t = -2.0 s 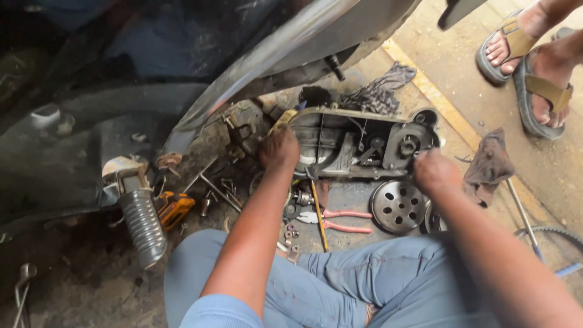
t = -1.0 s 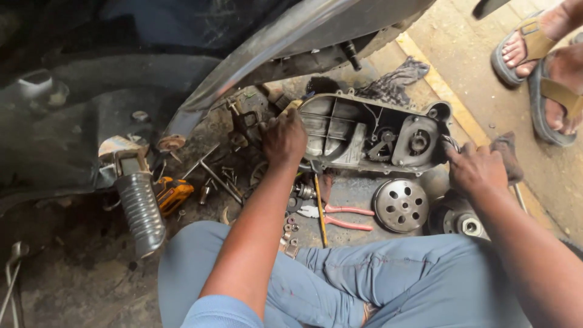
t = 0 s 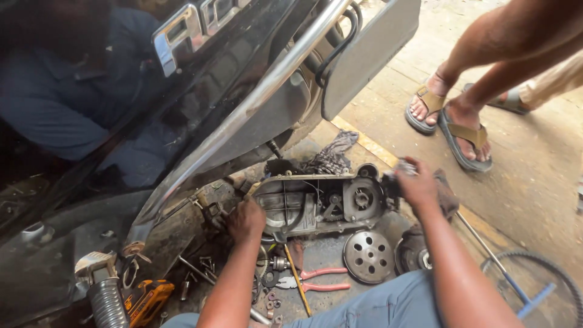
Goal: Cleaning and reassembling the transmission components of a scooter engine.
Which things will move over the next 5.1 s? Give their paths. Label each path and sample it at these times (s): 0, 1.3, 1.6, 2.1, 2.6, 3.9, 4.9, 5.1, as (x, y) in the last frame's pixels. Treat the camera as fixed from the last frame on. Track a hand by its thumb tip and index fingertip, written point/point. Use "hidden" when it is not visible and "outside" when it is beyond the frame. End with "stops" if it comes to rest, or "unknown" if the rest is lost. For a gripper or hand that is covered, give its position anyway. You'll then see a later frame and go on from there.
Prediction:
grey metal transmission cover: (316, 202) (319, 201) (320, 197) (320, 198) (320, 197) (316, 191) (315, 187) (312, 187)
small dirty checkered rag: (397, 177) (379, 155) (407, 163) (348, 171) (388, 153) (312, 171) (312, 158) (319, 159)
left hand: (251, 201)/(251, 204) (253, 204)/(251, 204) (252, 201)/(249, 204) (251, 199)/(247, 199) stops
right hand: (399, 168)/(407, 162) (370, 155)/(385, 153) (401, 161)/(418, 164) (354, 178)/(349, 161) (389, 162)/(396, 150) (318, 170)/(317, 152) (305, 165)/(312, 150) (314, 157)/(322, 146)

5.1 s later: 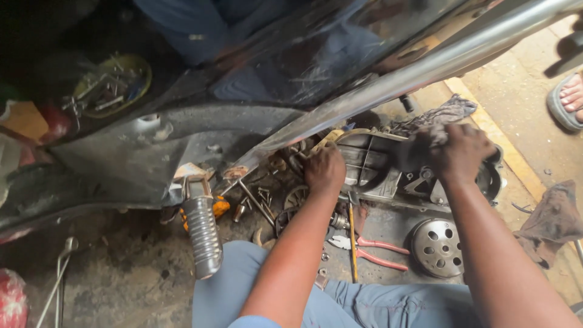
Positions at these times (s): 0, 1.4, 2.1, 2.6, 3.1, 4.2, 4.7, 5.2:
grey metal transmission cover: (408, 170) (404, 182) (413, 176) (417, 179) (421, 181) (417, 184) (407, 186) (421, 179)
small dirty checkered rag: (426, 142) (482, 192) (418, 185) (364, 182) (350, 178) (338, 169) (354, 153) (360, 159)
left hand: (336, 150)/(330, 153) (332, 157)/(327, 156) (334, 162)/(328, 160) (335, 161)/(328, 159) (340, 169)/(334, 167) (331, 166)/(326, 163) (321, 171)/(315, 158) (337, 169)/(329, 159)
right hand: (421, 138)/(437, 129) (494, 187)/(480, 170) (430, 195)/(429, 166) (364, 184)/(367, 182) (345, 186)/(341, 172) (336, 169)/(338, 163) (354, 153)/(366, 148) (363, 157)/(373, 153)

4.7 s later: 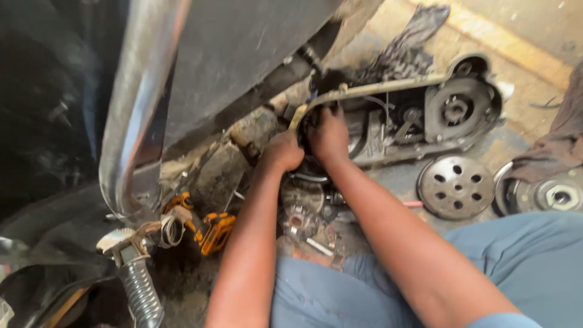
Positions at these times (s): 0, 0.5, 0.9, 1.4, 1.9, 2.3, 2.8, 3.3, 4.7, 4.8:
grey metal transmission cover: (394, 121) (397, 111) (410, 112) (413, 107) (406, 105) (408, 107) (406, 103) (401, 107) (393, 143) (393, 143)
small dirty checkered rag: (315, 118) (323, 121) (319, 119) (372, 106) (347, 111) (354, 93) (325, 125) (334, 130) (492, 122) (459, 121)
left hand: (298, 148)/(291, 137) (308, 141)/(299, 133) (310, 138)/(307, 133) (313, 137)/(312, 133) (323, 136)/(308, 99) (315, 128)/(301, 102) (311, 127)/(306, 121) (310, 127)/(305, 119) (297, 223)/(286, 194) (293, 233)/(285, 208)
right hand: (314, 119)/(325, 107) (323, 119)/(334, 109) (320, 118)/(327, 111) (376, 101)/(394, 97) (344, 104)/(354, 94) (350, 84)/(356, 94) (319, 131)/(323, 121) (337, 146)/(348, 135) (496, 121)/(480, 102) (454, 122)/(461, 97)

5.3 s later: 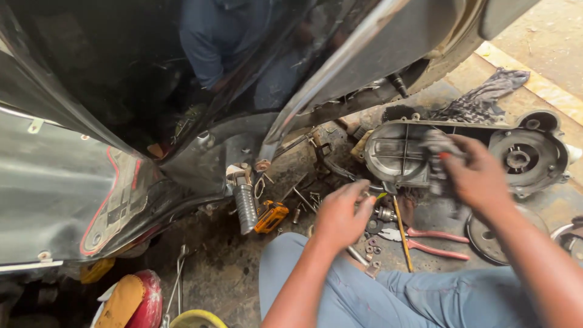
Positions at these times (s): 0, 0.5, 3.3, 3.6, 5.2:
small dirty checkered rag: (439, 157) (375, 96) hidden hidden hidden
left hand: (373, 199)/(366, 180) (252, 181)/(262, 161) (285, 158)/(285, 159) (290, 164)/(290, 164) (349, 129)/(349, 90)
right hand: (444, 158)/(450, 139) (371, 101)/(375, 94) (344, 74)/(342, 72) (340, 69)/(339, 72) unknown

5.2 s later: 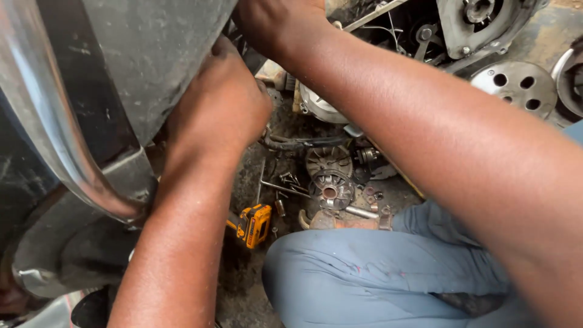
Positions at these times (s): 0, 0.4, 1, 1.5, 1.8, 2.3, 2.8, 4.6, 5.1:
left hand: (255, 105)/(221, 55) (209, 101)/(181, 66) (235, 87)/(190, 37) (243, 94)/(198, 42) (252, 102)/(213, 57) (245, 101)/(219, 64) (249, 98)/(224, 66) (241, 130)/(239, 120) (231, 50)/(231, 42)

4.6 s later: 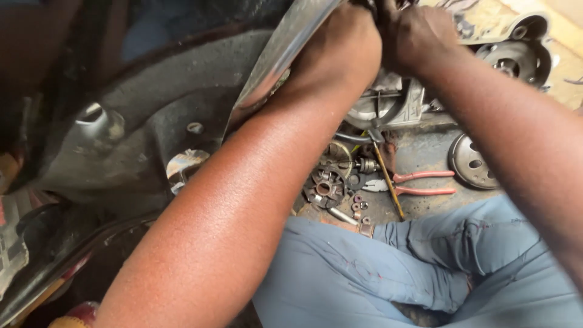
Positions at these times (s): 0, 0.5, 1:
small dirty checkered rag: (390, 23) (440, 32) hidden
left hand: (268, 104)/(266, 95) (343, 30)/(334, 25) (371, 11)/(361, 7)
right hand: (390, 41)/(396, 13) (370, 39)/(382, 17) (351, 62)/(363, 46)

